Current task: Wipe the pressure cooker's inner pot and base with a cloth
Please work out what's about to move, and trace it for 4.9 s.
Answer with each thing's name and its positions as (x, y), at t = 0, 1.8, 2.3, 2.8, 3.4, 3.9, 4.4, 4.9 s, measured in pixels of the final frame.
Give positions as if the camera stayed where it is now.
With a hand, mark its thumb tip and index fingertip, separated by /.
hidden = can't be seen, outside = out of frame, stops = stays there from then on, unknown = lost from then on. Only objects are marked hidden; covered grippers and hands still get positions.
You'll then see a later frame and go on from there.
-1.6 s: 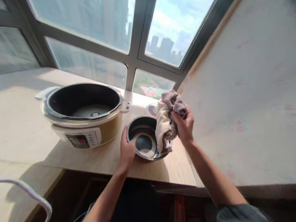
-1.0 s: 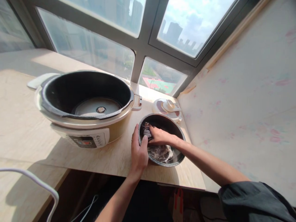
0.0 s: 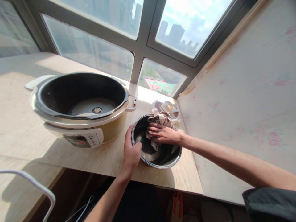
cream and gray-brown cloth: (160, 125) (143, 140) (139, 150) (165, 164) (162, 127) (150, 146) (153, 139) (151, 146)
left hand: (139, 145)/(133, 125) (136, 140)/(134, 132) unknown
right hand: (153, 139)/(151, 142) (145, 123)/(140, 128) (133, 136)/(136, 129) (159, 168)/(147, 152) (159, 122)/(153, 120) (146, 147)/(143, 146) (156, 136)/(152, 131) (140, 146)/(138, 144)

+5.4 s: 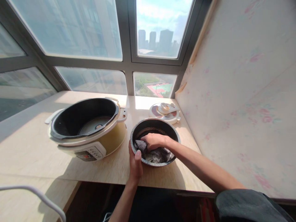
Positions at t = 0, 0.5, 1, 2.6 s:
cream and gray-brown cloth: (153, 153) (151, 125) (91, 159) (126, 158)
gold inner pot with black lining: (155, 142) (155, 146) (148, 160) (157, 144)
left hand: (137, 150)/(134, 137) (133, 150)/(136, 136) (41, 206)/(89, 152) (132, 162)/(123, 156)
right hand: (148, 151)/(143, 148) (150, 120)/(154, 112) (90, 157)/(103, 138) (170, 157)/(172, 149)

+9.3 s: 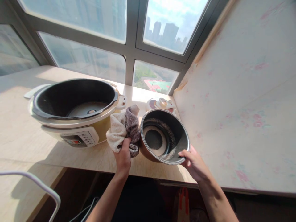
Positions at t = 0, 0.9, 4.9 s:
cream and gray-brown cloth: (123, 129) (123, 131) (120, 145)
left hand: (129, 136)/(125, 134) (128, 137)/(122, 134) (86, 160)/(114, 133)
right hand: (178, 153)/(178, 144) (173, 149)/(173, 138) (113, 151)/(121, 134)

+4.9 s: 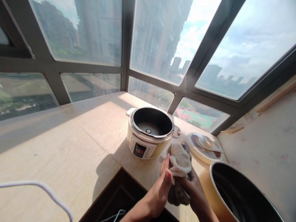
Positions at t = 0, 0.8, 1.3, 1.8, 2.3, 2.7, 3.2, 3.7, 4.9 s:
cream and gray-brown cloth: (179, 170) (165, 116) (162, 125) (166, 132) (170, 138) (151, 138) (165, 146) (151, 123) (169, 123)
left hand: (166, 170)/(170, 155) (137, 119)/(130, 111) (136, 125)/(129, 115) (145, 133)/(137, 120) (147, 136)/(140, 123) (147, 135)/(140, 123) (147, 135)/(140, 123) (146, 132)/(141, 122) (138, 130)/(141, 124)
right hand: (174, 172)/(174, 159) (166, 124)/(166, 117) (162, 127)/(159, 122) unknown

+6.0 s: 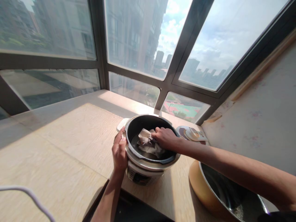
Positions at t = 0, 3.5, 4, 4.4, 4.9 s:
cream and gray-brown cloth: (149, 143) (209, 154) (197, 202) (186, 205) (195, 213)
right hand: (158, 138)/(156, 139) (221, 169)/(220, 151) (215, 220)/(213, 202) (196, 210)/(196, 197) outside/(195, 191)

